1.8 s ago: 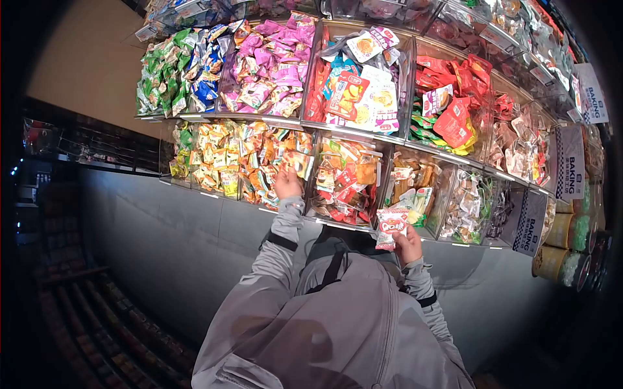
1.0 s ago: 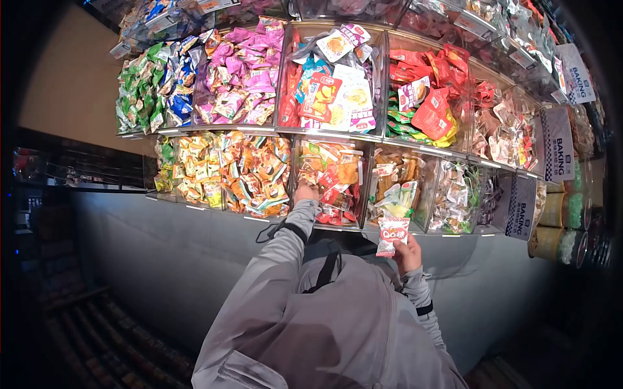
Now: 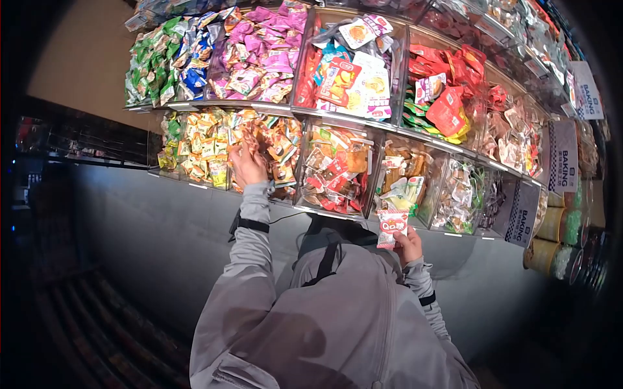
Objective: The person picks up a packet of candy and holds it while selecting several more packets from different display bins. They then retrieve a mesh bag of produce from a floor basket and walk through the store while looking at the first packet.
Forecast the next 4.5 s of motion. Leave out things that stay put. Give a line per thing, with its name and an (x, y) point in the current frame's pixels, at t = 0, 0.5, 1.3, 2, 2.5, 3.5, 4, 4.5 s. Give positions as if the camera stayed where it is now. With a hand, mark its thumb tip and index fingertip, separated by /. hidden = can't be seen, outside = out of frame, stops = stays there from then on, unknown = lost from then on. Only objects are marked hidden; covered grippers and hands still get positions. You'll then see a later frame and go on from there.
red and white QQ candy packet: (392, 228) (403, 236) (410, 242) (413, 250) (411, 250) (410, 251) (410, 253) (408, 247)
clear and red snack packet: hidden hidden hidden (322, 181) (326, 176) (317, 166) (333, 171) (336, 174)
left hand: (257, 154)/(246, 144) (267, 161)/(251, 145) (331, 209)/(333, 202) (329, 205)/(327, 195) (316, 194)/(318, 193) (317, 181)/(312, 175) (335, 178)/(327, 168) (339, 201)/(344, 190)
right hand: (396, 233)/(396, 225) (406, 242)/(406, 235) (413, 248)/(413, 243) (416, 255)/(417, 250) (413, 256)/(414, 250) stops

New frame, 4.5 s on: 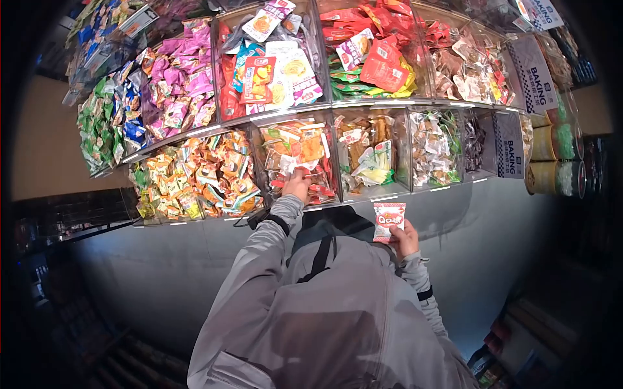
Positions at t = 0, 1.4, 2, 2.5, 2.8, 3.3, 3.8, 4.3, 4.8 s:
red and white QQ candy packet: (388, 221) (381, 222) (349, 239) (307, 268) (290, 285) (315, 285) (325, 279) stops
left hand: (307, 195)/(308, 182) (327, 205)/(324, 198) (351, 246)/(350, 240) (308, 273)/(307, 267) (294, 288)/(292, 283) (319, 288)/(315, 283) (330, 281)/(327, 277) stops
right hand: (393, 227)/(392, 220) (386, 226)/(384, 220) (356, 243)/(353, 234) (350, 237)/(348, 231) (359, 178)/(358, 172) (339, 150)/(334, 135) (352, 141)/(354, 141) (356, 164)/(358, 156) (373, 136)/(375, 135)

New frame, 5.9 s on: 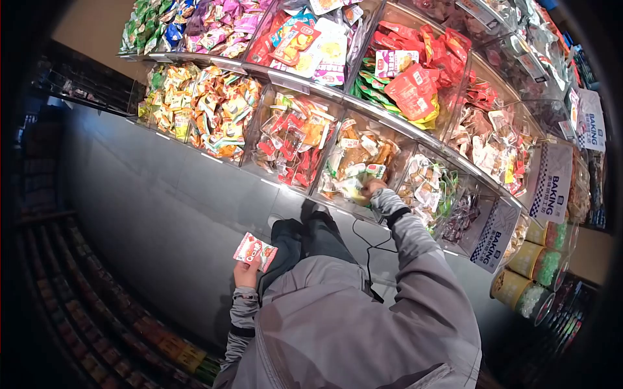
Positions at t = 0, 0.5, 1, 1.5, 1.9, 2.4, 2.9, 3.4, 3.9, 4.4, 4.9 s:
white and green snack packet: (364, 181) (367, 171) (369, 159) stops
clear packet of brown snack: hidden hidden hidden hidden hidden hidden (334, 189) (359, 181) (310, 168) (386, 162) (370, 184)
right hand: (361, 194)/(364, 189) (373, 174)/(371, 175) (338, 191)/(332, 185) (343, 186)/(345, 186) (364, 187)/(364, 184) (324, 198)/(326, 196) (328, 194)/(328, 190) (368, 179)/(368, 181) (324, 167)/(323, 167) (392, 167)/(389, 171) (363, 179)/(371, 178)

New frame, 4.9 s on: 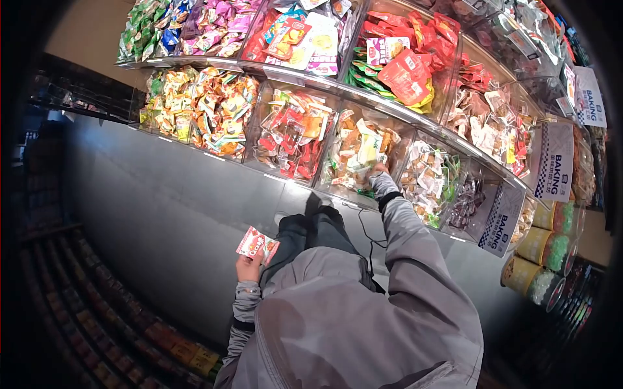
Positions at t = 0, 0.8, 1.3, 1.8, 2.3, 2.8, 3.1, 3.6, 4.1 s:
red and white QQ candy packet: (257, 246) (261, 241) (253, 251) (260, 242) (257, 244) (254, 242) (262, 236) (298, 225) (293, 277)
clear packet of brown snack: (373, 173) (297, 166) hidden hidden hidden hidden hidden hidden hidden
left hand: (259, 250)/(257, 248) (265, 247)/(261, 241) (256, 256)/(253, 252) (262, 249)/(259, 243) (261, 249)/(258, 244) (258, 248)/(255, 242) (265, 241)/(262, 238) (299, 233)/(295, 229) (292, 284)/(294, 277)
right hand: (365, 169)/(373, 167) (308, 165)/(304, 157) (348, 161)/(347, 158) (338, 167)/(337, 155) (350, 183)/(344, 174) (337, 181)/(339, 173) (341, 181)/(343, 173) (359, 223)/(357, 215) (298, 294)/(299, 281)

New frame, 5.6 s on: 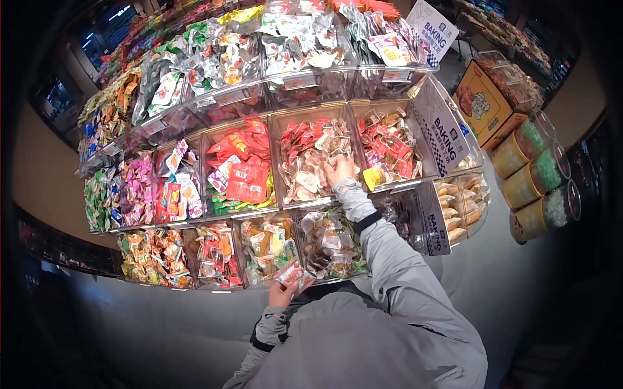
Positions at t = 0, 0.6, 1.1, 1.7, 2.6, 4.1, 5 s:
red and white QQ candy packet: (293, 277) (280, 267) (277, 266) (277, 267) (282, 263) (273, 263) (268, 267)
yellow and clear snack packet: (375, 176) (375, 176) (375, 176) (372, 177) (374, 166) (430, 176) hidden
left hand: (297, 283)/(295, 280) (282, 272)/(280, 268) (280, 271)/(278, 271) (279, 271)/(279, 270) (283, 269)/(282, 268) (276, 268)/(275, 266) (273, 272)/(272, 273)
right hand: (327, 165)/(332, 165) (338, 146)/(346, 136) (310, 138)/(314, 135) (366, 175)/(381, 157) (383, 168)/(382, 158) (439, 182)/(437, 179) (376, 172)/(382, 169)

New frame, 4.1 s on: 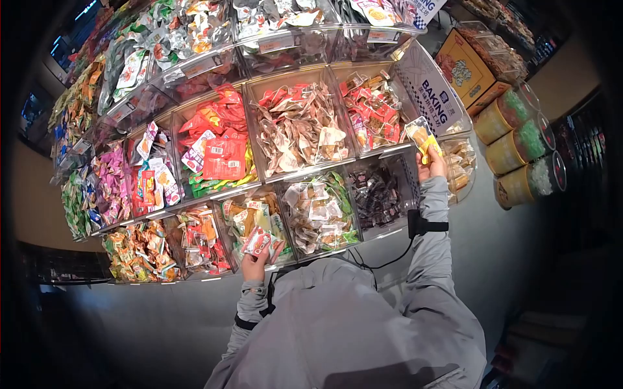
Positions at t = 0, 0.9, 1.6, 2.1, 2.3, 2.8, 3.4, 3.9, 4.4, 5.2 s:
red and white QQ candy packet: (261, 243) (257, 249) (259, 244) (258, 247) (251, 249) (246, 253) (243, 254) (247, 248) (255, 249) (274, 265)
silver snack pouch: hidden hidden hidden (301, 17) (300, 14) outside outside hidden hidden hidden
white and purple snack pouch: (375, 12) (375, 12) (375, 12) (375, 12) (375, 12) (375, 12) (375, 12) (375, 12) (367, 5) (354, 3)
left hand: (265, 249)/(264, 247) (262, 253)/(261, 254) (263, 249)/(261, 248) (260, 252)/(259, 250) (255, 253)/(254, 252) (250, 256)/(248, 254) (247, 258)/(245, 257) (251, 254)/(248, 251) (258, 253)/(256, 251) (280, 271)/(278, 272)
right hand: (432, 146)/(429, 142) (363, 137)/(368, 133) (322, 144)/(328, 136) (311, 19)/(320, 30) (306, 13)/(319, 19) outside (276, 0)/outside (284, 6)/(282, 2) (368, 11)/(375, 12) (368, 17)/(372, 13)

